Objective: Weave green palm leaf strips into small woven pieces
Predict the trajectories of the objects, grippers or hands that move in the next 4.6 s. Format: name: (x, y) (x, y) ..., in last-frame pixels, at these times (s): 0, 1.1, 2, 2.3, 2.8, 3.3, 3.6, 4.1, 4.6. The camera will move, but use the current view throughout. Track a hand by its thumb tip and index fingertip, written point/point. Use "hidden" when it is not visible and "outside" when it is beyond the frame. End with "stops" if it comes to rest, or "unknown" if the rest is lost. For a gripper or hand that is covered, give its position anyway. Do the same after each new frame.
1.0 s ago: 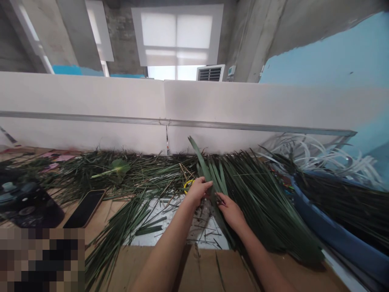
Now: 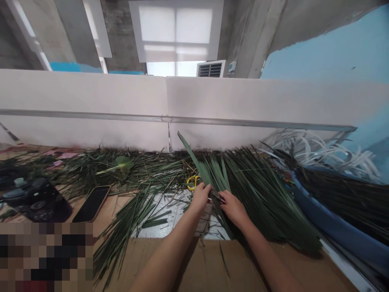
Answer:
long green palm leaf: (208, 182) (183, 187) (194, 195) (194, 196) (197, 195) (196, 201) (197, 201) stops
small purple snips: (219, 199) (198, 199) (206, 207) stops
left hand: (214, 181)/(212, 188) (188, 182)/(193, 188) (199, 192)/(202, 202) (199, 192)/(201, 202) (196, 190)/(201, 200) (198, 197)/(202, 200) (199, 199)/(204, 200) (198, 204)/(206, 200) (198, 207)/(206, 200)
right hand: (222, 204)/(217, 202) (202, 198)/(199, 192) (199, 188)/(199, 188) (198, 188)/(199, 189) (200, 188)/(203, 189) (201, 188)/(205, 187) (203, 187)/(207, 186) stops

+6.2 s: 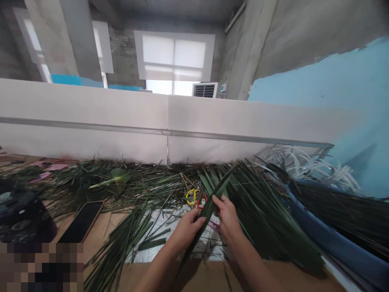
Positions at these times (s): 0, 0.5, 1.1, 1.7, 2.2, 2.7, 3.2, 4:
long green palm leaf: (207, 211) (217, 210) (205, 211) (212, 217) (208, 209) (212, 206) (215, 200) (208, 212)
left hand: (206, 220)/(203, 223) (212, 226)/(203, 229) (205, 219)/(202, 222) (210, 239)/(214, 230) (207, 230)/(206, 219) (207, 229)/(205, 224) (209, 227)/(206, 223) (208, 219)/(206, 223)
right hand: (210, 196)/(211, 196) (228, 188)/(231, 189) (209, 196)/(209, 197) (217, 194)/(220, 195) (208, 198)/(209, 199) (213, 196)/(215, 197) (215, 194)/(217, 194) (207, 200)/(206, 198)

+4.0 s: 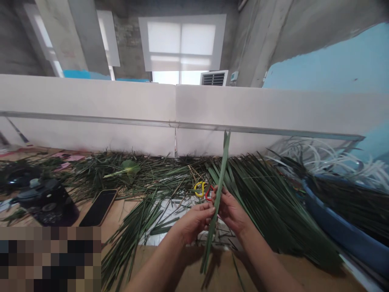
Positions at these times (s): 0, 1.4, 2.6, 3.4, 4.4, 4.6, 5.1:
long green palm leaf: (217, 203) (219, 204) (210, 211) (209, 207) (201, 215) (202, 221) (200, 215)
left hand: (218, 210)/(215, 214) (216, 231)/(209, 224) (214, 216)/(210, 213) (215, 208)/(211, 208) (212, 202)/(206, 206) (211, 201)/(211, 210) (211, 208)/(208, 211)
right hand: (216, 192)/(215, 189) (225, 187)/(229, 186) (217, 191)/(219, 190) (216, 190)/(218, 191) (213, 192)/(213, 192) (218, 189)/(221, 191) (218, 189)/(219, 192)

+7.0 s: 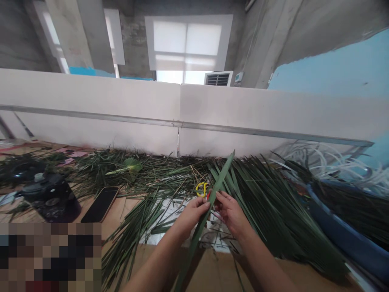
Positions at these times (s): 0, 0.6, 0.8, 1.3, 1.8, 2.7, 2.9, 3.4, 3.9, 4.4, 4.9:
long green palm leaf: (205, 213) (207, 210) (209, 210) (207, 213) (211, 214) (183, 180) (174, 177) (166, 169) (158, 170) (145, 170) (146, 190)
left hand: (214, 202)/(208, 208) (216, 205)/(214, 208) (214, 206)/(213, 206) (215, 208)/(207, 205) (216, 214)/(211, 215) (193, 185)/(187, 191) (186, 182)/(181, 189) (189, 182)/(186, 187) (195, 188)/(194, 187) (194, 187)/(191, 186) (193, 186)/(190, 185)
right hand: (215, 192)/(214, 193) (214, 193)/(215, 192) (213, 193)/(216, 196) (212, 196)/(215, 197) (215, 196)/(217, 196) (204, 204)/(207, 204) (199, 213)/(202, 213) (210, 205)/(208, 207) (205, 202)/(205, 203) (223, 217)/(217, 210) (219, 210)/(215, 207)

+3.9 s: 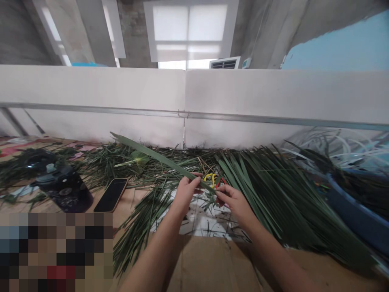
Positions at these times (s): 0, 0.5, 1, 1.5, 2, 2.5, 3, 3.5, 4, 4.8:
long green palm leaf: (165, 161) (152, 160) (154, 180) (157, 189) (161, 194) (159, 195) (152, 198) (163, 162) (204, 146) (231, 184)
small purple snips: hidden (228, 201) (231, 195) (227, 196) (229, 196) (229, 197) (229, 196) (230, 189) (230, 188) (242, 191)
left hand: (203, 178)/(203, 177) (203, 176)/(200, 176) (201, 176)/(198, 175) (216, 184)/(211, 182) (220, 187)/(214, 185) (219, 187)/(213, 186) (220, 189)/(216, 188) (220, 187)/(215, 183) (221, 189)/(219, 184) (231, 206)/(223, 204)
right hand: (214, 191)/(214, 193) (232, 207)/(226, 200) (229, 200)/(224, 197) (227, 186)/(221, 198) (229, 186)/(222, 194) (229, 187)/(224, 198) (230, 186)/(220, 189) (221, 194)/(221, 195) (220, 195)/(218, 191) (227, 191)/(229, 187)

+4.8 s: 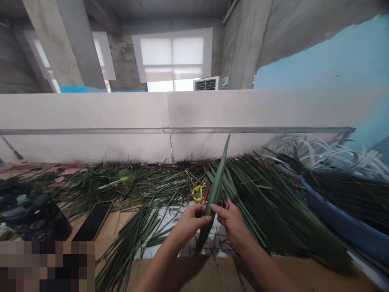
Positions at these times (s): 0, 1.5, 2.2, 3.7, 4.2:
long green palm leaf: (214, 197) (205, 222) (193, 226) (198, 241) (197, 244)
small purple snips: (224, 203) (226, 201) (211, 209) (217, 213) hidden
left hand: (215, 220)/(208, 219) (212, 218)/(205, 216) (200, 215)/(198, 215) (201, 225)/(200, 221) (205, 221)/(205, 218)
right hand: (211, 204)/(213, 200) (213, 203)/(218, 207) (208, 213)/(208, 210) (212, 217)/(212, 214) (208, 214)/(207, 212)

